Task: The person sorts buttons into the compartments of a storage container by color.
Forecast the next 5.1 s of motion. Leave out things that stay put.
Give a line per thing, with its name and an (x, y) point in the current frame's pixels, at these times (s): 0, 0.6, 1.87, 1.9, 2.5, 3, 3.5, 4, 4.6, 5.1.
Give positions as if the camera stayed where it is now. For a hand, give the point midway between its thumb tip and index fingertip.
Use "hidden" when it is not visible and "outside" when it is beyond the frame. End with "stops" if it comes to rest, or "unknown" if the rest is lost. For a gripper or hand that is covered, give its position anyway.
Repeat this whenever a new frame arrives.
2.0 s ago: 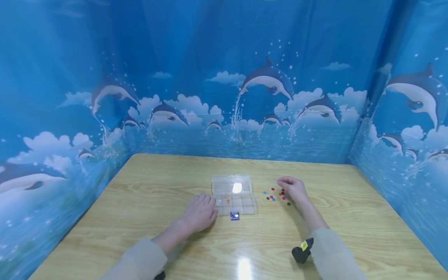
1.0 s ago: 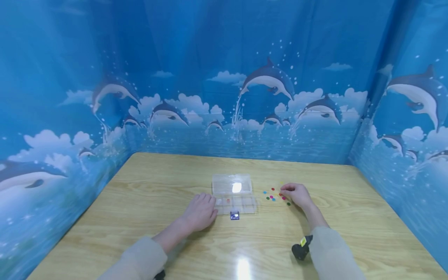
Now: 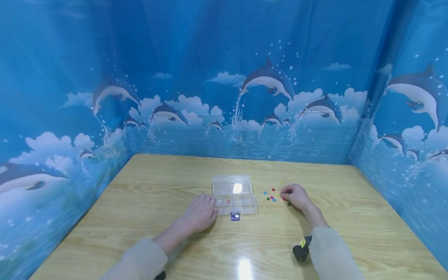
orange button: (281, 195) (281, 196) (274, 187) (274, 187) (265, 186) (253, 185) (243, 187) (237, 189) (232, 191) (230, 192)
right hand: (281, 195) (282, 195) (276, 187) (276, 186) (266, 186) (254, 185) (244, 187) (237, 190) (232, 191) (231, 193)

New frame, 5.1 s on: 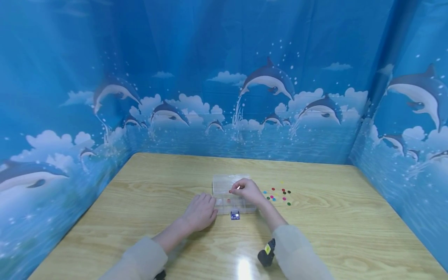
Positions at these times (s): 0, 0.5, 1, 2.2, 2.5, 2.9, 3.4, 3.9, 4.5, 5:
right hand: (231, 192) (231, 190) (242, 185) (273, 179) (280, 180) (284, 183) (286, 187) (283, 190) (284, 191) (285, 183)

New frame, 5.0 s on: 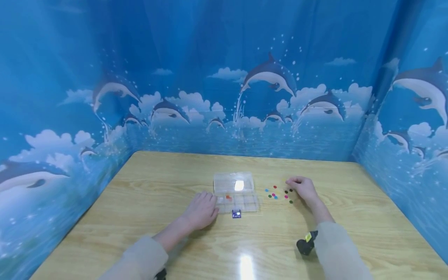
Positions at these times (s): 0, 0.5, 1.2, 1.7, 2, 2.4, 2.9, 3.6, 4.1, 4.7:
red button: (287, 182) (286, 179) (278, 176) (270, 177) (265, 178) (256, 180) (247, 185) (243, 190) (242, 191) (241, 201)
right hand: (287, 181) (287, 178) (279, 176) (271, 177) (266, 177) (257, 179) (247, 185) (243, 190) (242, 191) (249, 186)

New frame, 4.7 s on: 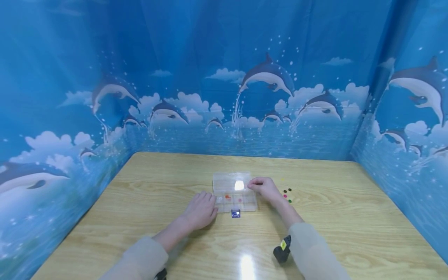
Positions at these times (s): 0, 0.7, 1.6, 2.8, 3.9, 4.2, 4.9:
right hand: (248, 185) (259, 181) (274, 179) (277, 182) (275, 187) (275, 188) (279, 184)

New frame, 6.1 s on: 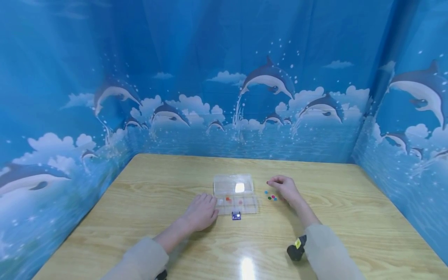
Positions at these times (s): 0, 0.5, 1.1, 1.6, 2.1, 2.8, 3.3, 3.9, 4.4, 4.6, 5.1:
red button: (267, 183) (258, 184) (251, 188) (246, 191) (243, 191) (242, 199) stops
right hand: (268, 182) (258, 185) (251, 189) (246, 190) (243, 191) (243, 190) (251, 187) (262, 185) (272, 184) (276, 184) (285, 184)

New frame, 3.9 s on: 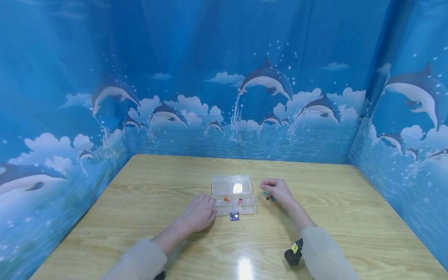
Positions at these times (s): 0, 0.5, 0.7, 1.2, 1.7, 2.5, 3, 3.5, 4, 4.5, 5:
right hand: (260, 185) (270, 185) (274, 184) (283, 184) (284, 187) (284, 193) (284, 194) (285, 196) (284, 193) (285, 189) (281, 186)

